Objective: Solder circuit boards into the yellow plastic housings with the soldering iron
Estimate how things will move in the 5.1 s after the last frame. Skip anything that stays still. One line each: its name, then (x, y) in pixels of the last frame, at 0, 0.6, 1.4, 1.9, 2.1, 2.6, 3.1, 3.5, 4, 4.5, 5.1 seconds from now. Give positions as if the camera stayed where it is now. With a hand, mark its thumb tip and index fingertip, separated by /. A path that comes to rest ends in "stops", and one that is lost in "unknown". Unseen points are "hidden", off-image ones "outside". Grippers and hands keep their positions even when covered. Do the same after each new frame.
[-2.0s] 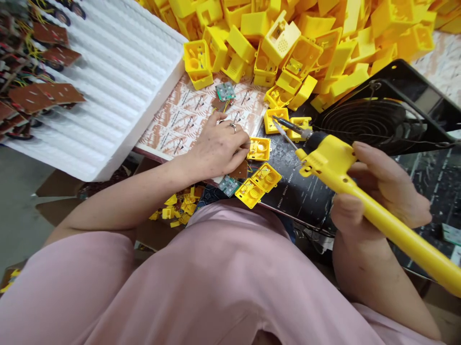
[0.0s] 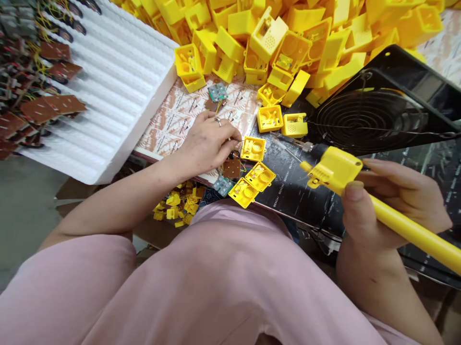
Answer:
yellow soldering iron: (341, 175) (305, 177) (299, 174) (328, 173) (344, 172) (343, 147) (341, 125) (283, 96) (302, 130) (292, 144) (301, 162)
yellow plastic housing: (269, 118) (269, 118) (269, 118) (269, 118) (269, 118) (269, 118) (269, 118) (261, 134) (275, 163) (275, 171) (274, 179)
yellow plastic housing: (269, 95) (269, 95) (269, 95) (269, 95) (269, 95) (269, 95) (269, 95) (269, 95) (274, 96) (246, 168) (249, 177)
small green and brown circuit board: (217, 93) (217, 93) (217, 93) (217, 93) (217, 93) (217, 93) (217, 93) (217, 93) (217, 93) (217, 93) (199, 111)
left hand: (237, 141)/(238, 142) (241, 138)/(239, 142) (242, 137)/(240, 142) (241, 138)/(239, 143) (242, 139)/(240, 142) (258, 189)/(265, 164) unknown
right hand: (329, 182)/(375, 159) (300, 185)/(315, 177) (291, 183)/(300, 190) unknown

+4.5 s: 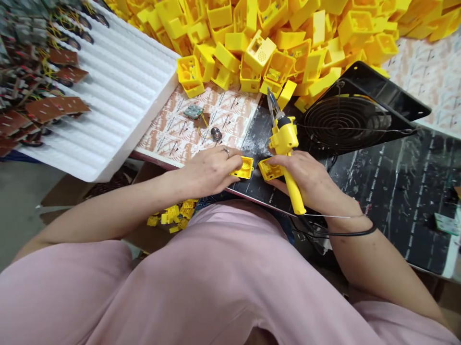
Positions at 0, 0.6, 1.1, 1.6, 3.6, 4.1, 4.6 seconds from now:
yellow soldering iron: (285, 144) (293, 159) (271, 144) (394, 194) (288, 149) (326, 172) (316, 199)
yellow plastic housing: (243, 168) (246, 175) (248, 162) (253, 162) (253, 161) (252, 168) (250, 166)
small green and brown circuit board: (193, 112) (197, 116) (204, 120) (211, 124) stops
left hand: (234, 174)/(235, 170) (199, 120)/(208, 118) (219, 132)/(223, 133) (243, 150)/(243, 151) (240, 168)/(235, 170) (239, 160)/(238, 165) (238, 162)/(236, 167)
right hand: (270, 180)/(268, 167) (257, 192)/(266, 173) (247, 173)/(251, 157) outside/(393, 179) (258, 177)/(260, 162) (285, 200)/(289, 167) (309, 207)/(335, 184)

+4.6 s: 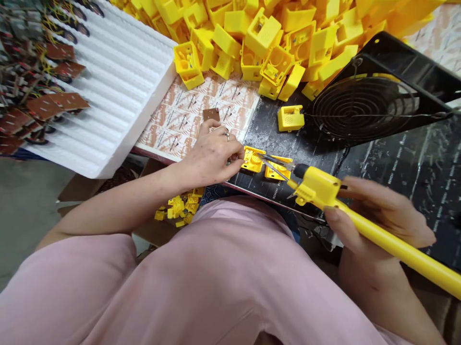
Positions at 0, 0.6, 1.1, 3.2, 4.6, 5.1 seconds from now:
yellow soldering iron: (324, 194) (294, 195) (347, 166) (392, 172) (319, 173) (314, 179)
yellow plastic housing: (277, 169) (277, 169) (277, 169) (254, 150) stops
yellow plastic housing: (253, 159) (254, 158) (253, 159) (253, 178) stops
left hand: (240, 155)/(238, 161) (243, 154)/(235, 161) (241, 154)/(234, 160) (236, 145)/(240, 149) (240, 142)/(240, 144) (247, 137)/(246, 138)
right hand: (317, 203)/(347, 178) (294, 226)/(309, 204) (308, 195)/(315, 167) outside/(411, 147) (311, 186)/(313, 188) unknown

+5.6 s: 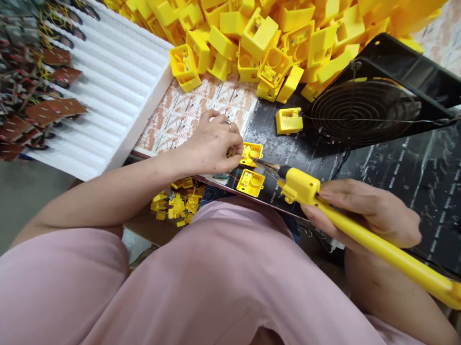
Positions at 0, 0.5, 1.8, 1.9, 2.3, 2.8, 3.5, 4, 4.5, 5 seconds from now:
yellow soldering iron: (305, 192) (295, 187) (322, 187) (323, 187) (349, 186) (365, 193) (341, 193) (345, 169) (304, 139) (309, 161)
yellow plastic housing: hidden hidden hidden hidden hidden hidden hidden (255, 160) (275, 166) (268, 172)
yellow plastic housing: hidden hidden hidden hidden hidden hidden hidden (239, 152) (239, 160) (242, 164)
yellow plastic housing: hidden hidden hidden hidden hidden hidden hidden (222, 99) (212, 111) (212, 111)
left hand: (237, 153)/(235, 158) (236, 154)/(232, 158) (239, 153)/(234, 154) (239, 153)/(235, 153) (239, 152)/(234, 153) (250, 155)/(250, 143) (224, 77)/(210, 39) (244, 176)/(266, 139) (230, 163)/(251, 160) (245, 174)/(250, 154)
right hand: (304, 201)/(310, 198) (289, 200)/(304, 207) unknown

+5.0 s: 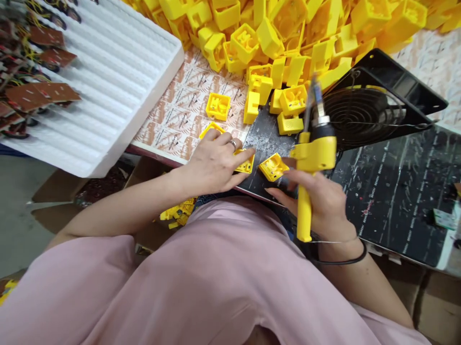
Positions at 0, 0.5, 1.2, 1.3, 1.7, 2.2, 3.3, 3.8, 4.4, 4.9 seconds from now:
yellow soldering iron: (312, 158) (301, 147) (281, 145) (277, 147) (296, 150) (323, 149) (239, 128) (296, 156) (335, 172) (334, 179)
yellow plastic housing: (245, 161) (247, 166) (257, 166) (260, 167) (257, 163) stops
yellow plastic housing: (212, 130) (216, 140) (213, 151) (221, 154) (234, 152) (234, 152) (228, 155) (230, 167) stops
left hand: (248, 171)/(252, 153) (222, 150)/(222, 132) (211, 161)/(225, 142) (218, 165)/(226, 146) (130, 115)/(147, 105) outside (177, 65)/(184, 55) (203, 115)/(208, 115) (204, 145)/(205, 149) (219, 156)/(219, 160)
right hand: (270, 187)/(279, 171) (272, 172)/(277, 160) (252, 179)/(255, 157) (254, 174)/(254, 157) (264, 179)/(268, 155) (279, 171)/(292, 149) (225, 163)/(219, 146) (261, 176)/(262, 174) (370, 195)/(363, 149) (338, 187)/(362, 164)

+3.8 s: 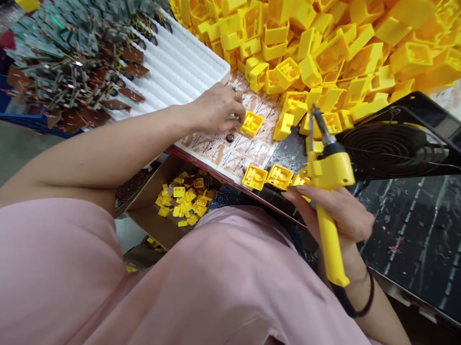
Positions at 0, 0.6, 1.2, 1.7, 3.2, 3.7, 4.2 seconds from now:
yellow soldering iron: (328, 177) (370, 199) (367, 206) hidden hidden (319, 208) (300, 206)
left hand: (236, 127)/(240, 128) (238, 154)/(236, 157) (248, 166)/(246, 169) (247, 171)/(242, 174) (243, 166)/(242, 168) (249, 164)/(245, 169) (251, 163)/(245, 168)
right hand: (288, 191)/(292, 189) (411, 227)/(402, 182) (372, 215)/(401, 196) unknown

